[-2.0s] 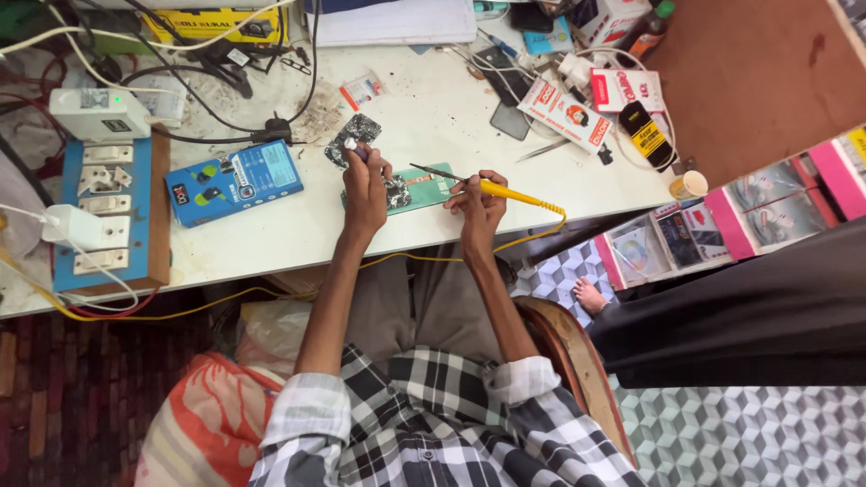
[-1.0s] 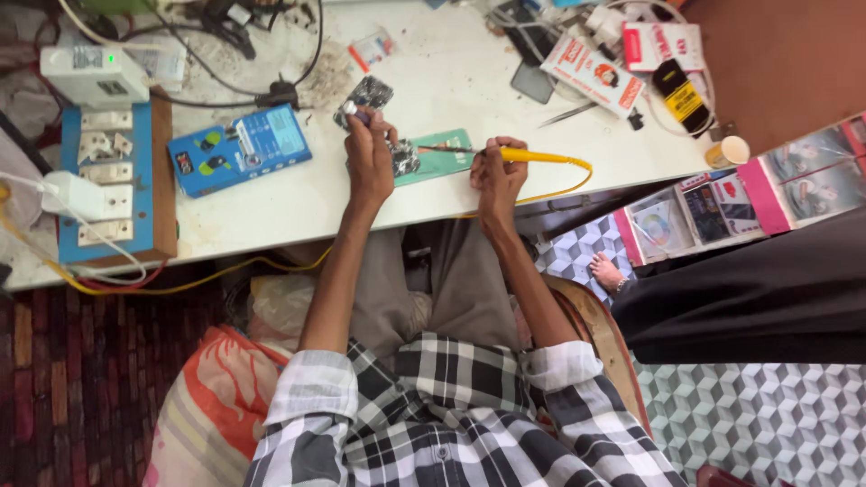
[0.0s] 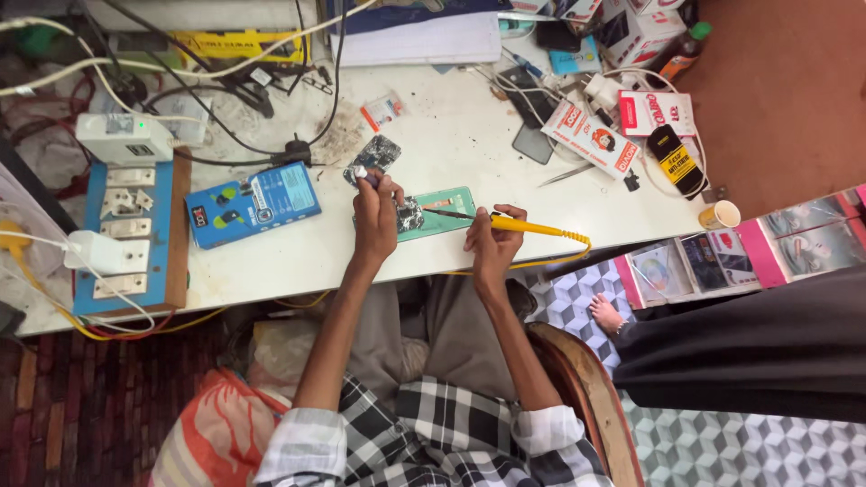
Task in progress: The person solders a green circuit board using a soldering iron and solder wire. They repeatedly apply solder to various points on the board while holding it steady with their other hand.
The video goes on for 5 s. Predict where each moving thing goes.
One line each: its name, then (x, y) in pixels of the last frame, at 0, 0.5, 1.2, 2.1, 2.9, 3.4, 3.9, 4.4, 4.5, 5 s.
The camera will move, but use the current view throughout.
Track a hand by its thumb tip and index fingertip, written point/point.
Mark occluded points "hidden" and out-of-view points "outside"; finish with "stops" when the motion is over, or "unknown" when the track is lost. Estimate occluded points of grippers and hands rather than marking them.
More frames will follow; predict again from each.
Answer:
right hand: (482, 211)/(496, 209) (473, 214)/(485, 216) (481, 214)/(491, 217) (467, 204)/(480, 209) (467, 204)/(476, 216) (489, 225)/(478, 226) (502, 218)/(500, 225) (485, 214)/(497, 225) (489, 213)/(498, 224) (474, 214)/(490, 221)

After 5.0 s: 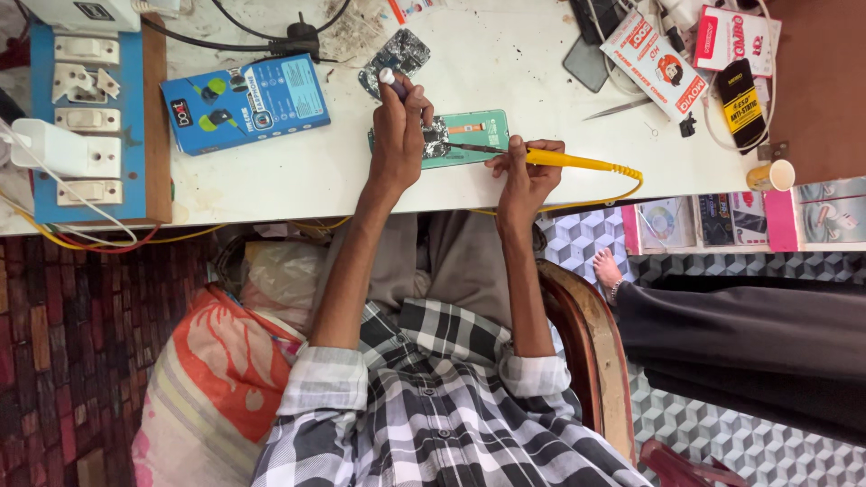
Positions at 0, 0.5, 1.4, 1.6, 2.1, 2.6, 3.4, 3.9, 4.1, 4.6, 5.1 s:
yellow soldering iron: (544, 157) (548, 159) (545, 158) (544, 159) (541, 160) (515, 138) (566, 138) (557, 162) (554, 163) (542, 161) (529, 120)
right hand: (517, 137)/(532, 147) (522, 141)/(535, 146) (523, 135)/(529, 148) (519, 133)/(529, 148) (519, 128)/(523, 149) (484, 111)/(494, 135) (581, 127)/(559, 131) (541, 143)/(540, 150) (537, 144)/(536, 152) (521, 140)/(525, 149) (502, 105)/(516, 120)

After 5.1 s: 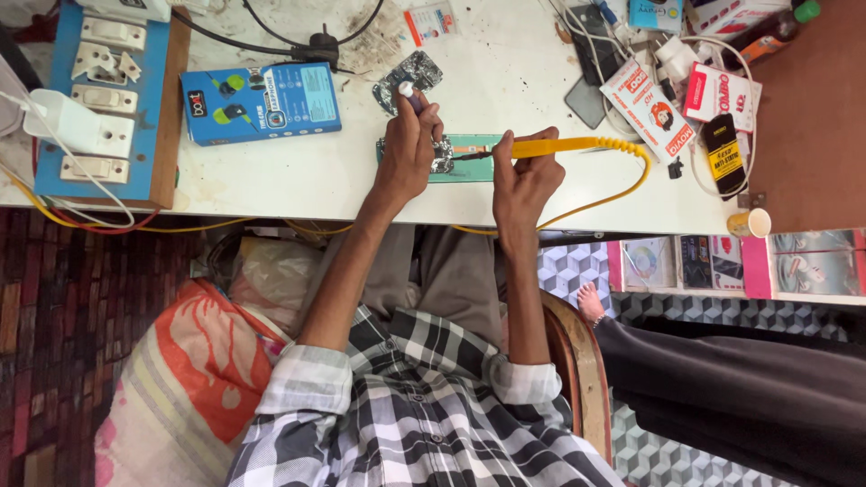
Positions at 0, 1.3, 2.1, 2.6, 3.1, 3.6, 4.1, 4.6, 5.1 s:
yellow soldering iron: (533, 147) (516, 160) (552, 171) (545, 173) (538, 181) (544, 175) (544, 176) (526, 161) (496, 164)
left hand: (434, 106)/(429, 106) (426, 119)/(430, 117) (424, 114)/(422, 113) (423, 113)/(428, 113) (430, 105)/(431, 90) (422, 102)/(420, 89) stops
right hand: (508, 130)/(520, 146) (488, 147)/(500, 153) (532, 152)/(531, 165) (534, 155)/(530, 164) (519, 161)/(522, 173) (530, 158)/(527, 168) (529, 159)/(527, 166) (496, 141)/(505, 156) (467, 139)/(481, 163)

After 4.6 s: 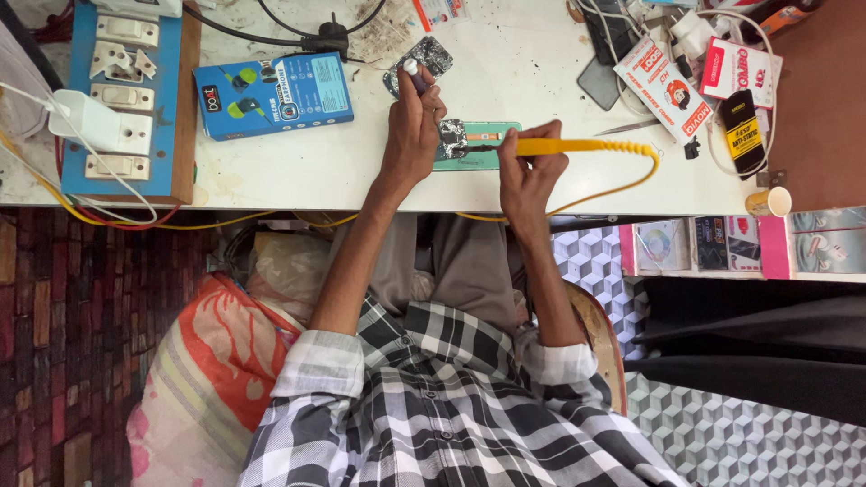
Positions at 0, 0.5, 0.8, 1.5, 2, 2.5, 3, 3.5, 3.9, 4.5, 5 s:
yellow soldering iron: (539, 146) (510, 149) (562, 154) (554, 169) (532, 163) (549, 169) (564, 150) (587, 169) (584, 173) (563, 169) (558, 169)
right hand: (509, 126)/(517, 142) (480, 124)/(494, 148) (551, 129)/(546, 155) (539, 149)/(536, 165) (509, 138)/(512, 163) (534, 137)/(530, 155) (587, 149)/(562, 136) (611, 156)/(590, 161) (589, 155)/(569, 169) (549, 148)/(537, 160) (542, 148)/(530, 157)

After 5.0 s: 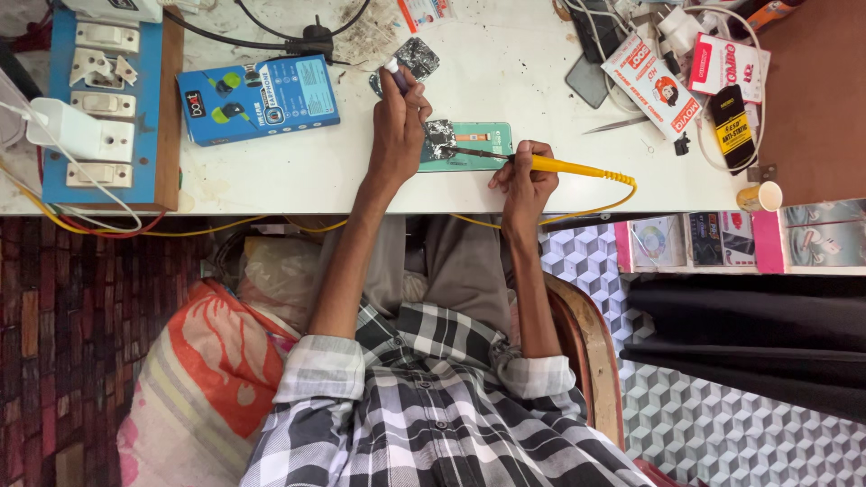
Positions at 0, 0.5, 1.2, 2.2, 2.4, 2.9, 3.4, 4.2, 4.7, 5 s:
yellow soldering iron: (544, 164) (521, 151) (539, 157) (554, 159) (551, 161) (541, 162) (517, 149) (549, 173) (550, 174) (539, 174)
right hand: (527, 143)/(516, 153) (493, 127)/(496, 145) (513, 120)/(515, 135) (542, 138)/(530, 156) (537, 141)/(529, 157) (524, 142)/(521, 159) (490, 122)/(493, 146) (524, 146)/(532, 151) (536, 152)/(523, 169) (524, 149)/(507, 161)

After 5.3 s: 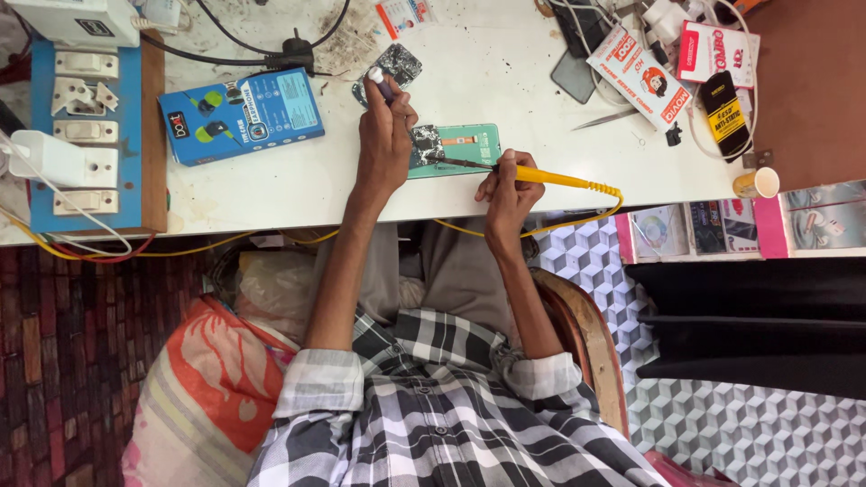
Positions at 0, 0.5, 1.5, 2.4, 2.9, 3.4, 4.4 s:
yellow soldering iron: (530, 174) (506, 158) (533, 161) (528, 157) (528, 156) (528, 156) (489, 134)
right hand: (512, 151)/(498, 168) (476, 136)/(473, 150) (521, 138)/(509, 158) (516, 135)/(503, 155) (517, 136)/(505, 155) (517, 133)/(509, 155) (462, 113)/(472, 142)

